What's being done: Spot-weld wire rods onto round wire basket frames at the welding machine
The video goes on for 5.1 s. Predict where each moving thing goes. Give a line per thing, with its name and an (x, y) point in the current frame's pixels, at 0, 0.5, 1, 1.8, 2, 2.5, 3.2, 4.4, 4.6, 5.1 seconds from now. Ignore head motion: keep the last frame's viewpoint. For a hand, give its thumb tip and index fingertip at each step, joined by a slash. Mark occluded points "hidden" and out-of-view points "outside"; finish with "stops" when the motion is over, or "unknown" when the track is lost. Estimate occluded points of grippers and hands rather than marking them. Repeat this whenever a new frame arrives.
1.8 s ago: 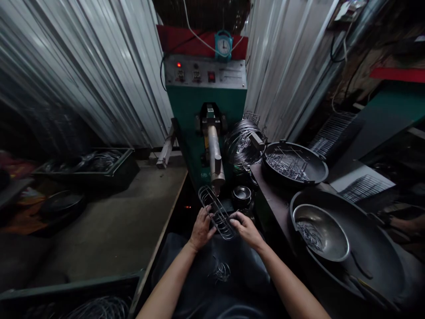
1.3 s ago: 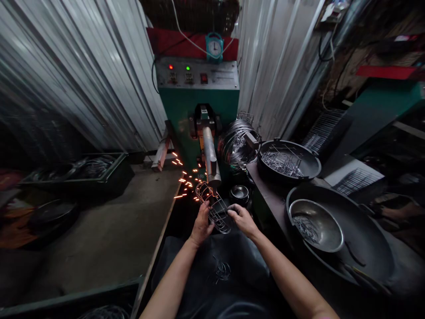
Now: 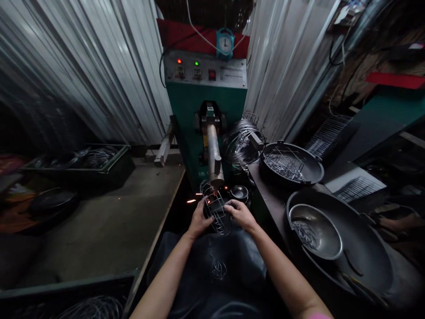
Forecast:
left hand: (213, 216)/(208, 197) (210, 214)/(203, 196) (212, 212)/(203, 195) (211, 211)/(205, 195) (212, 213)/(205, 198) (210, 210)/(204, 196) (209, 206)/(207, 199) (209, 209)/(210, 208) (207, 206)/(209, 206) (207, 220)/(200, 205)
right hand: (223, 207)/(224, 210) (220, 207)/(218, 208) (226, 212)/(225, 212) (223, 210)/(223, 208) (228, 222)/(227, 222) (225, 219)/(225, 218) (220, 206)/(220, 207) (224, 212)/(222, 212) (222, 206)/(220, 206) (224, 224)/(224, 222)

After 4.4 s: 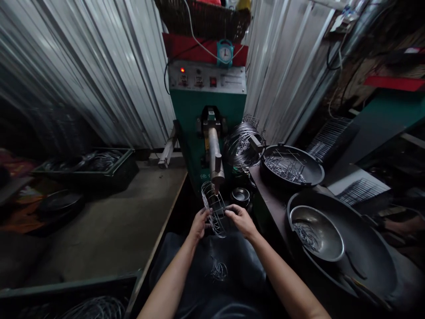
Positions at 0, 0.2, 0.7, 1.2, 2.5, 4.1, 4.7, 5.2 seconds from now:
left hand: (211, 208)/(212, 208) (209, 206)/(210, 206) (209, 220)/(202, 205) (211, 216)/(212, 210) (210, 203)/(208, 207) unknown
right hand: (225, 211)/(223, 212) (223, 205)/(222, 206) (225, 223)/(225, 221) (228, 218)/(228, 220) (229, 219)/(228, 219) unknown

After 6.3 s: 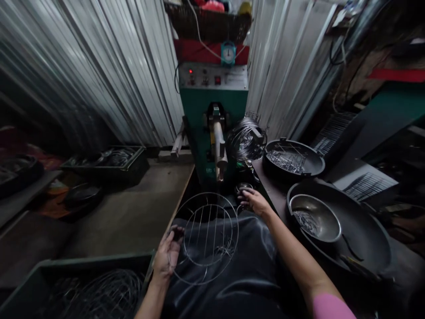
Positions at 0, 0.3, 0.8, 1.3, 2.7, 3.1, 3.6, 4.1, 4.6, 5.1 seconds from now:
round wire grid with parallel rods: (207, 237) (212, 240) (215, 235) (234, 246) (241, 236) (224, 214) (217, 209) (222, 213) (225, 206) (223, 193)
thin wire ring: hidden hidden (253, 148) (282, 195) (242, 230) (224, 205) (217, 201) (222, 206) (225, 200) (223, 185)
left hand: (174, 231)/(176, 227) (179, 237)/(177, 231) (184, 227)/(182, 220) (207, 228)/(204, 221) (222, 214)/(224, 216) (215, 199)/(214, 198) (208, 216)/(209, 196) (209, 215)/(210, 211) (215, 211)/(217, 207) (212, 191)/(215, 187)
right hand: (244, 189)/(242, 189) (242, 145)/(244, 141) (270, 138)/(268, 136) (302, 170)/(298, 169) (238, 238)/(236, 225) (235, 212)/(234, 212) (230, 202)/(229, 204) (230, 204)/(229, 206) (230, 200)/(232, 203) (229, 184)/(230, 187)

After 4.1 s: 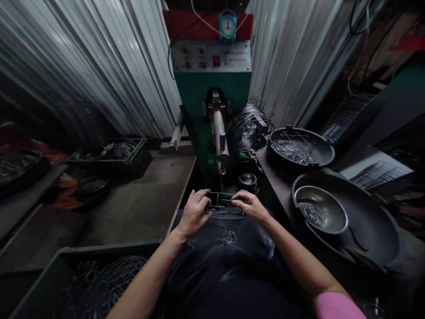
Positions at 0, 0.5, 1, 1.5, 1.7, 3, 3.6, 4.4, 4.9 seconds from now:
round wire grid with parallel rods: (224, 210) (226, 202) (225, 189) (222, 189) (225, 188) (225, 189) (223, 190) stops
thin wire ring: (224, 202) (226, 195) (224, 180) stops
left hand: (211, 210)/(211, 207) (216, 206)/(219, 202) (213, 187)/(216, 182) (212, 189)/(215, 186) (213, 186)/(215, 184) (212, 184)/(215, 181) (223, 197)/(220, 189) (235, 207)/(232, 194) (231, 206)/(231, 194)
right hand: (232, 200)/(231, 202) (232, 196)/(234, 198) (231, 179)/(232, 182) (228, 183)/(230, 185) (230, 179)/(231, 182) (230, 175)/(231, 177) (248, 189)/(247, 189) (390, 250)/(382, 244) (350, 239)/(352, 240)

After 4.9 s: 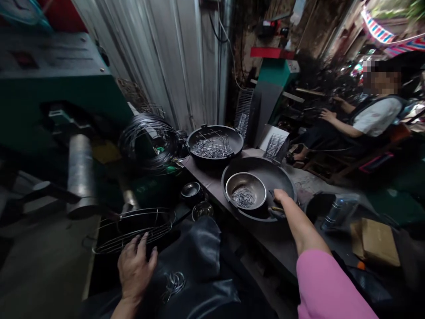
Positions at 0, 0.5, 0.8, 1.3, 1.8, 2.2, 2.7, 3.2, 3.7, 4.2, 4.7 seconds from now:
round wire grid with parallel rods: (133, 238) (129, 239) (133, 234) (138, 231) (135, 240) (137, 230) (134, 227) (139, 231) (131, 234) (137, 228) (134, 230)
dark curved flat tool: (272, 196) (264, 185) (195, 200) (165, 205) (139, 218) (136, 212) (138, 207) (158, 205) (139, 209) (148, 203) (168, 203)
left hand: (154, 246)/(148, 232) (152, 242)/(148, 227) (150, 238)/(154, 221) (149, 233)/(154, 228) (147, 242)/(143, 237) (145, 235)/(141, 229) (146, 233)/(142, 227) (150, 235)/(140, 233) (141, 235)/(126, 238) (146, 229)/(128, 232) (143, 231)/(127, 235)
right hand: (271, 199)/(272, 198) (261, 186)/(261, 185) (190, 206)/(191, 198) (157, 214)/(159, 209) (130, 227)/(134, 222) (127, 221)/(134, 216) (128, 216)/(135, 211) (156, 206)/(158, 203) (131, 217)/(137, 212) (140, 212)/(144, 207) (163, 208)/(168, 202)

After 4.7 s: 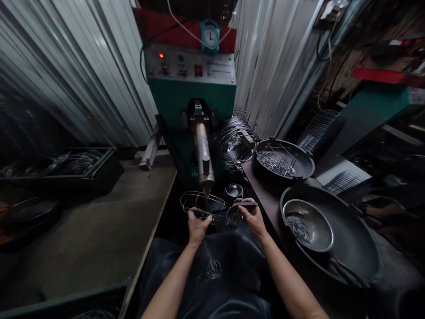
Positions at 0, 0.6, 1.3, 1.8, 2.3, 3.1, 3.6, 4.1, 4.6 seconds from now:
dark curved flat tool: (245, 205) (225, 199) (234, 200) (221, 194) (237, 195) (236, 208) (223, 196) (223, 191) (244, 207)
left hand: (210, 215)/(200, 212) (204, 214)/(193, 212) (202, 219)/(196, 218) (201, 214)/(198, 217) (202, 216)/(192, 213) (201, 209)/(201, 210) (192, 209)/(195, 212) (192, 209)/(201, 214) (213, 223)/(206, 211)
right hand: (239, 207)/(242, 203) (218, 202)/(221, 200) (228, 204)/(228, 200) (213, 199)/(216, 197) (229, 196)/(228, 195) (231, 209)/(232, 205) (217, 201)/(219, 200) (219, 194)/(222, 194) (238, 208)/(238, 203)

